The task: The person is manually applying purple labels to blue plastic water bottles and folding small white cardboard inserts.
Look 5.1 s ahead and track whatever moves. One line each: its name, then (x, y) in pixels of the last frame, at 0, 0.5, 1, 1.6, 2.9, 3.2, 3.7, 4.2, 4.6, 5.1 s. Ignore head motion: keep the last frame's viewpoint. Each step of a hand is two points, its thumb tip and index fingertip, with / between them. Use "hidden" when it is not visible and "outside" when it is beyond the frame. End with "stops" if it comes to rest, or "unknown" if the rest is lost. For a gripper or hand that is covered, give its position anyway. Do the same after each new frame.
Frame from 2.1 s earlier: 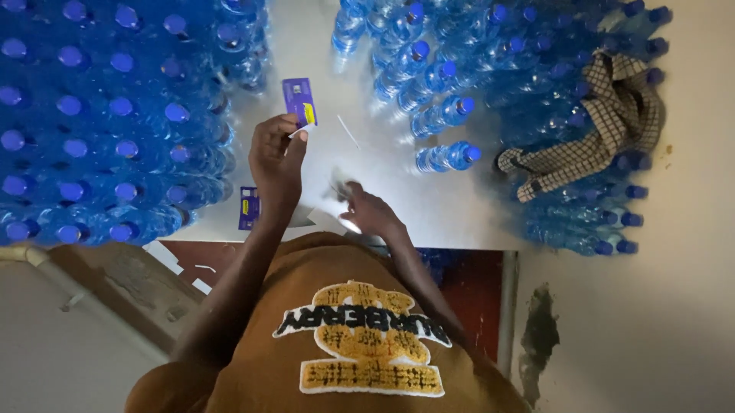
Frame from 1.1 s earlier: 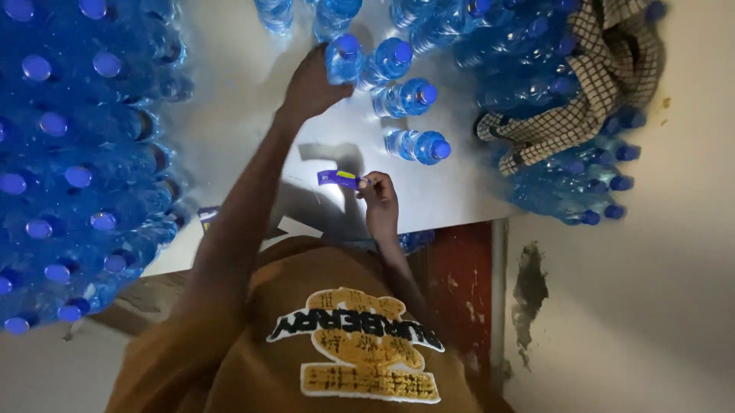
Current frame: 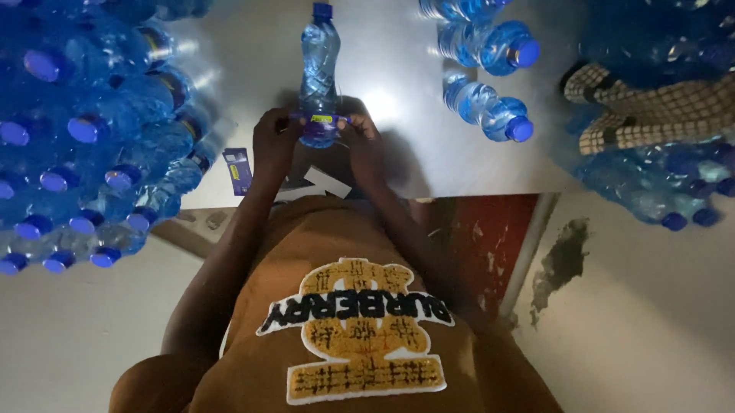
blue plastic water bottle: (319, 73) (321, 74) (321, 73) (305, 72) (319, 94) (300, 97) (196, 80) (175, 57) (164, 45) (164, 45)
purple label: (322, 122) (320, 121) (319, 120) (311, 117) (344, 140) (321, 148) hidden hidden hidden hidden
left hand: (306, 117)/(296, 113) (304, 113)/(299, 114) (301, 110)/(296, 115) (307, 116)/(300, 118) (335, 132)/(331, 99) (304, 114)/(305, 97) (214, 80)/(165, 69) (209, 75)/(148, 72) (291, 170)/(279, 148) (205, 188)/(193, 172)
right hand: (339, 120)/(342, 122) (338, 115)/(341, 117) (332, 111)/(338, 110) (331, 93)/(332, 86) (343, 115)/(332, 106) (336, 116)/(326, 102) (285, 136)/(283, 112) (276, 153)/(277, 136) (237, 169)/(233, 155) (239, 153)/(244, 153)

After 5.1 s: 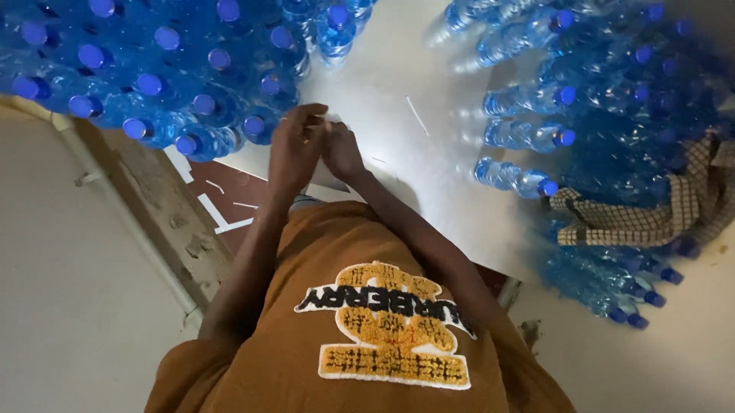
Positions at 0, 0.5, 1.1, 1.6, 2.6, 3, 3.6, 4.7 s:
blue plastic water bottle: (514, 179) (514, 179) (514, 179) (514, 179) (514, 179) (514, 179) (514, 179) (424, 150)
purple label: (330, 124) (370, 160) (413, 164) (419, 179) (456, 192) (456, 133) (482, 208) (429, 189)
left hand: (328, 125)/(326, 109) (369, 136)/(371, 121) (422, 157)/(414, 145) (416, 149)/(414, 150) (457, 184)/(459, 188) (429, 126)/(434, 125) (467, 210)/(482, 180) (436, 168)/(415, 157)
right hand: (317, 135)/(317, 139) (381, 151)/(380, 137) (422, 158)/(415, 160) (435, 172)/(430, 176) (464, 195)/(461, 185) (432, 201)/(429, 196) (471, 226)/(479, 231) (440, 197)/(444, 200)

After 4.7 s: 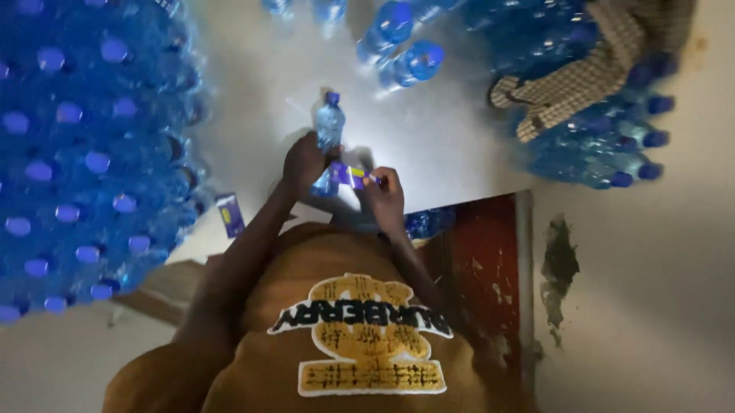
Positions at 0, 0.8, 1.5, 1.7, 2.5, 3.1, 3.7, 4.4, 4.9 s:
blue plastic water bottle: (327, 140) (335, 134) (334, 133) (334, 134) (320, 132) (320, 135) (332, 132) (234, 155) (221, 150)
purple label: (351, 176) (334, 172) (335, 169) (335, 170) (324, 163) (328, 161) (342, 154) hidden hidden
left hand: (347, 151)/(326, 150) (328, 165)/(317, 169) (330, 160)/(323, 171) (330, 162)/(324, 171) (317, 157)/(316, 159) (317, 134)/(322, 138) (342, 154)/(341, 147) (224, 182)/(192, 148) (193, 100)/(160, 112)
right hand: (366, 176)/(373, 175) (347, 163)/(361, 158) (345, 158)/(357, 150) (343, 158)/(356, 150) (341, 144)/(337, 144) (348, 142)/(323, 156) (350, 154)/(334, 159) (244, 173)/(227, 134) (219, 165)/(214, 141)

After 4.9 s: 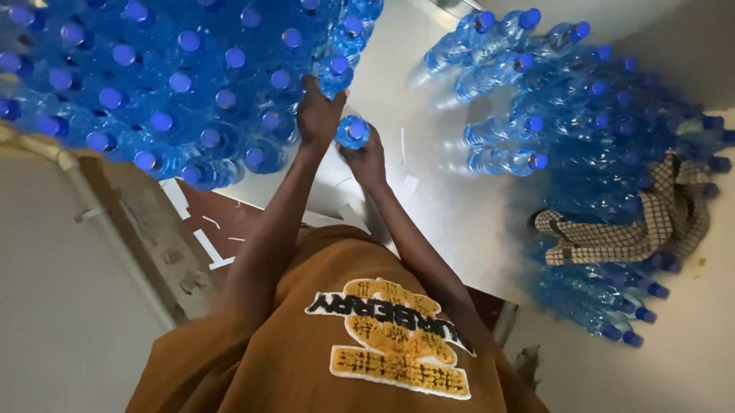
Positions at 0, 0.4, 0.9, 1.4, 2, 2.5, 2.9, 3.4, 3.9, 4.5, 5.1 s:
blue plastic water bottle: (353, 133) (329, 125) (322, 108) (322, 108) (322, 108) (322, 108) (322, 108) (322, 108) (322, 108) (322, 108) hidden
purple label: hidden hidden (296, 188) (295, 178) (359, 180) (391, 179) (430, 177) (433, 200) (434, 191) (421, 156) (469, 189)
left hand: (347, 88)/(319, 81) (336, 176)/(312, 155) (307, 206)/(293, 193) (304, 207)/(294, 188) (354, 167)/(351, 154) (394, 185)/(386, 175) (371, 172)/(367, 169) (432, 193)/(436, 190) (435, 186)/(440, 184) (416, 141)/(421, 140) (463, 208)/(476, 176)
right hand: (340, 142)/(347, 124) (310, 137)/(336, 111) (314, 153)/(332, 133) (309, 172)/(305, 161) (376, 182)/(378, 164) (395, 181)/(392, 186) (442, 186)/(443, 189) (444, 197)/(437, 190) (447, 191)/(443, 185) (445, 191)/(437, 190) (462, 209)/(470, 212)

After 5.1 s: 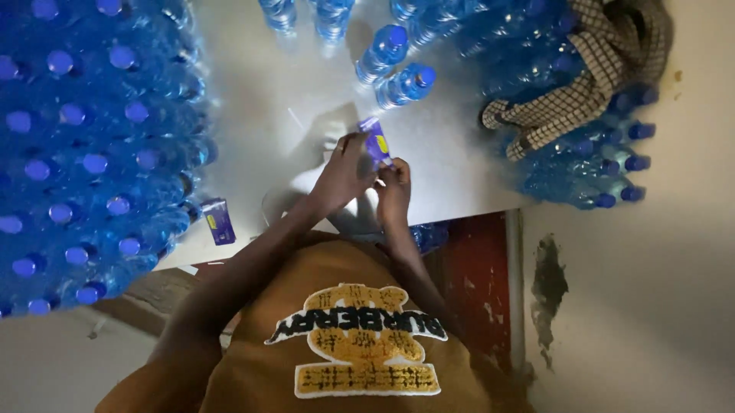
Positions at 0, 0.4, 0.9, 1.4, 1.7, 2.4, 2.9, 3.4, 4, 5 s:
blue plastic water bottle: (404, 86) (421, 86) (324, 145) (321, 143) (322, 142) (319, 142) (313, 140) (318, 142) (271, 178) (195, 184)
purple label: (376, 142) (394, 182) (336, 186) (324, 178) (324, 174) (322, 172) (319, 167) (328, 165) hidden hidden
left hand: (373, 171)/(369, 131) (417, 105)/(407, 77) (340, 150)/(321, 150) (318, 168)/(310, 167) (315, 168)/(308, 168) (313, 166)/(306, 165) (307, 161)/(307, 166) (320, 154)/(312, 148) (272, 194)/(251, 173) (215, 232)/(220, 239)
right hand: (380, 167)/(390, 165) (409, 194)/(411, 188) (357, 183)/(359, 181) (338, 174)/(343, 178) (336, 165)/(341, 172) (332, 158)/(334, 166) (328, 147)/(330, 149) (339, 149)/(319, 161) (266, 202)/(267, 169) (243, 208)/(235, 187)

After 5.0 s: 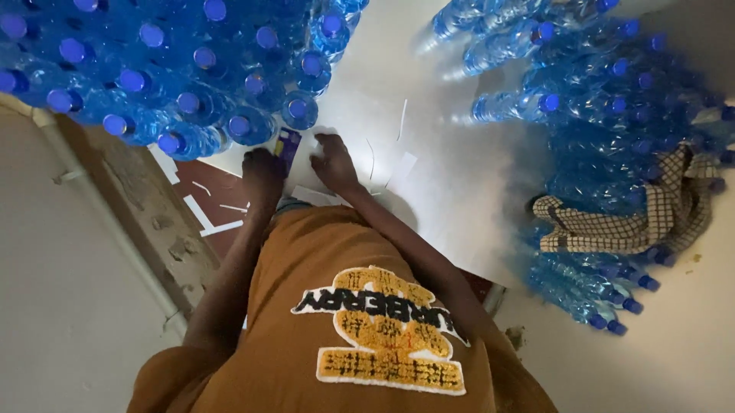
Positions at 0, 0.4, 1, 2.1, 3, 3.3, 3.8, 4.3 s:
purple label: (286, 147) (286, 147) (370, 153) (440, 166) (429, 171) (430, 171) (432, 169) (436, 168)
left hand: (272, 159)/(270, 168) (288, 165)/(285, 172) (366, 140)/(359, 134) (422, 158)/(411, 132) (439, 174)/(449, 170) (444, 175)/(451, 170) (440, 170)/(450, 164) (439, 169)/(449, 163)
right hand: (313, 155)/(317, 133) (305, 152)/(312, 147) (387, 152)/(382, 155) (458, 165)/(453, 169) (444, 174)/(445, 160) (446, 175)/(444, 163) (447, 174)/(448, 162) (451, 173)/(453, 163)

